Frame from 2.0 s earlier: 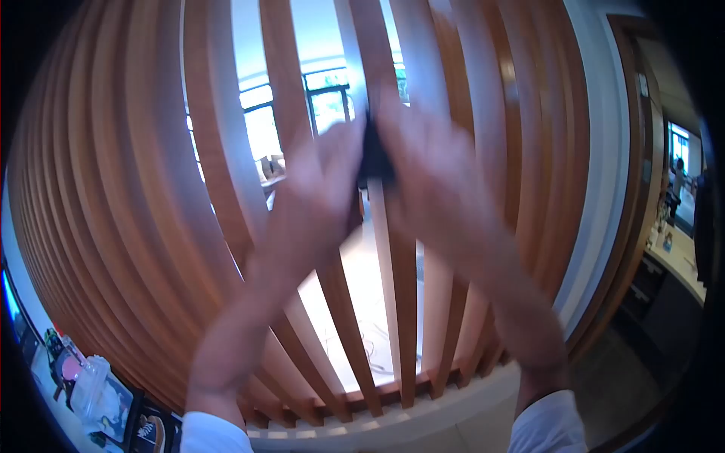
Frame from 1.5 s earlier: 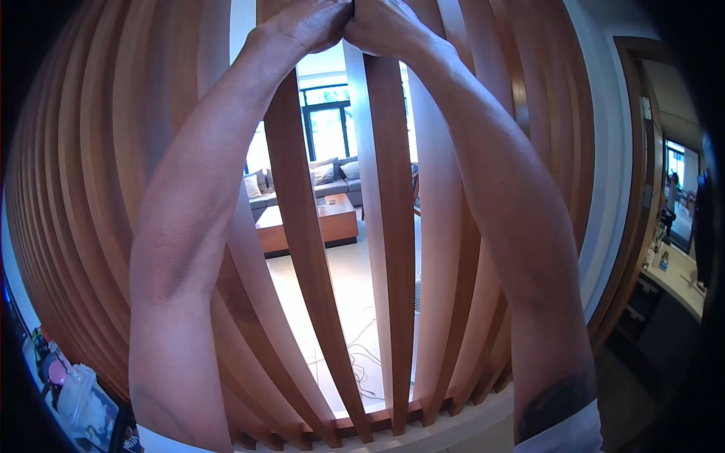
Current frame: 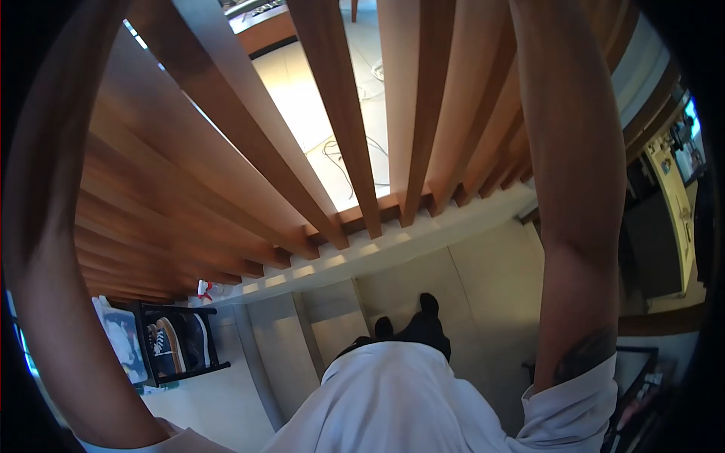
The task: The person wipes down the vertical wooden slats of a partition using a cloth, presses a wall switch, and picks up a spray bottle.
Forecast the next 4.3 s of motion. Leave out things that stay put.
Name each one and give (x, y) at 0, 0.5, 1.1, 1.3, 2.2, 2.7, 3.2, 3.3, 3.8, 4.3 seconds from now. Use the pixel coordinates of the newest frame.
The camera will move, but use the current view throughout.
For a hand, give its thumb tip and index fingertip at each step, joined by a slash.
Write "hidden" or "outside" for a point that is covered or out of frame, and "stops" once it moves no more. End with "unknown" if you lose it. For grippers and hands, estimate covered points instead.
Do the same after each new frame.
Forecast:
dark gray cloth: hidden hidden (449, 51) (439, 96) (411, 191) (407, 220) (405, 233) (424, 250) (385, 277) (356, 291)

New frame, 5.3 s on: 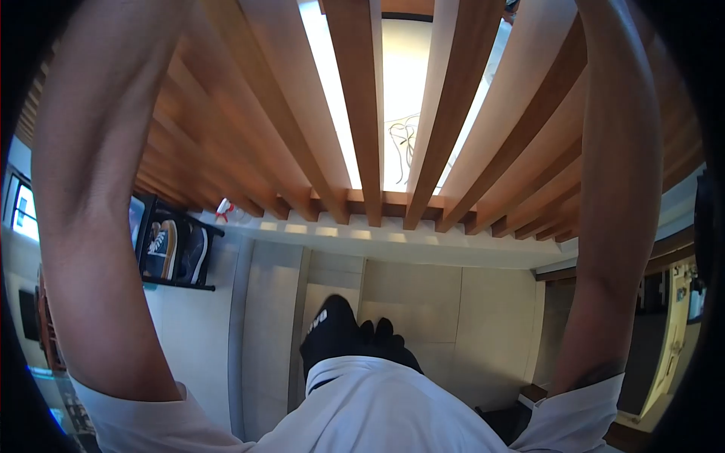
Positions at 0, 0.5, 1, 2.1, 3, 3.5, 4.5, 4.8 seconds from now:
dark gray cloth: hidden hidden hidden (427, 172) (409, 219) (410, 229) (369, 318) (364, 315)

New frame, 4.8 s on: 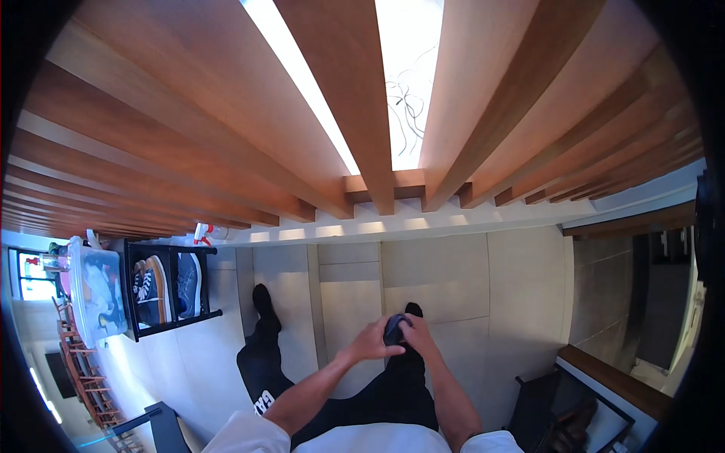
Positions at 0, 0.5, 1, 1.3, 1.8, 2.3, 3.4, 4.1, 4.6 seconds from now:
dark gray cloth: (393, 330) (373, 336) hidden hidden hidden hidden (348, 85) (373, 195) (378, 214)
left hand: (397, 345)/(391, 319) (368, 341)/(368, 324) unknown
right hand: (402, 321)/(398, 320) (390, 328)/(381, 318) unknown

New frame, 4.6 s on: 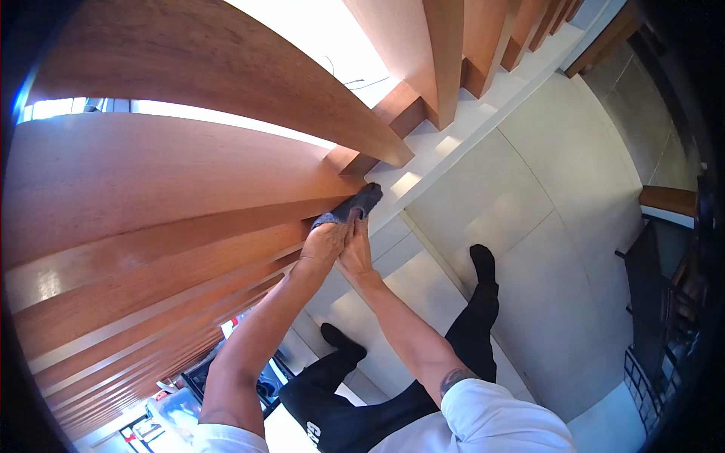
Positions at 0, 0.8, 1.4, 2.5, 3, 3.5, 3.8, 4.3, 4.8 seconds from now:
dark gray cloth: (353, 207) (392, 330) (371, 381) hidden hidden hidden hidden hidden (56, 336)
left hand: (335, 237)/(353, 216) (426, 351)/(405, 323) (375, 405)/(366, 389) unknown
right hand: (333, 232)/(349, 205) (404, 320)/(395, 317) (393, 390)/(387, 373) unknown

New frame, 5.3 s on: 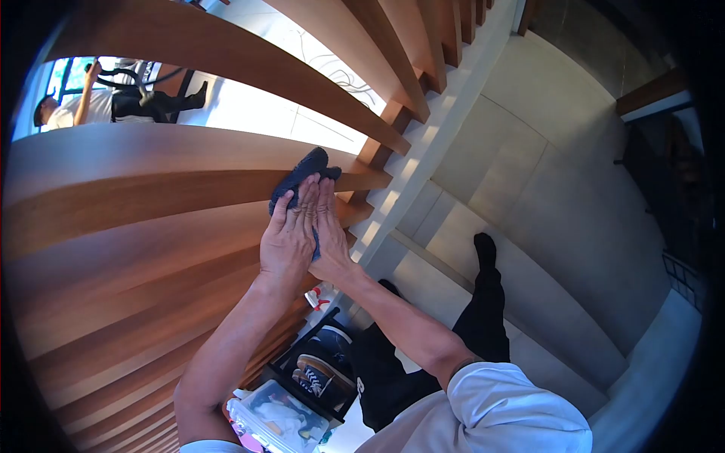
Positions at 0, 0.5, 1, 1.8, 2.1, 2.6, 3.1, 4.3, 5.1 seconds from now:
dark gray cloth: (305, 181) (349, 182) (375, 181) (395, 256) (311, 336) hidden hidden (244, 247) (342, 224)
left hand: (304, 227)/(316, 185) (345, 216)/(360, 186) (366, 212)/(382, 189) (390, 263)/(387, 256) (302, 345)/(301, 329) unknown
right hand: (291, 232)/(316, 184) (335, 221)/(354, 185) (361, 208)/(380, 182) (387, 266)/(387, 258) (319, 342)/(297, 316) unknown

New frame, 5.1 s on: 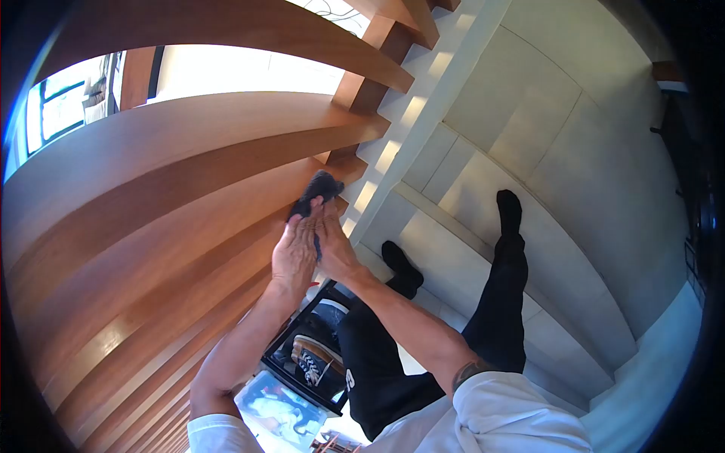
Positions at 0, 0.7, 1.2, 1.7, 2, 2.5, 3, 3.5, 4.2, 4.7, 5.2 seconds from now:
dark gray cloth: (317, 196) (372, 193) (494, 373) outside hidden hidden hidden hidden (165, 392) (218, 340) (254, 306)
left hand: (305, 242)/(317, 208) (375, 216)/(368, 198) (467, 400)/(422, 370) outside unknown
right hand: (308, 242)/(316, 204) (388, 202)/(388, 185) (571, 333)/(496, 320) outside unknown

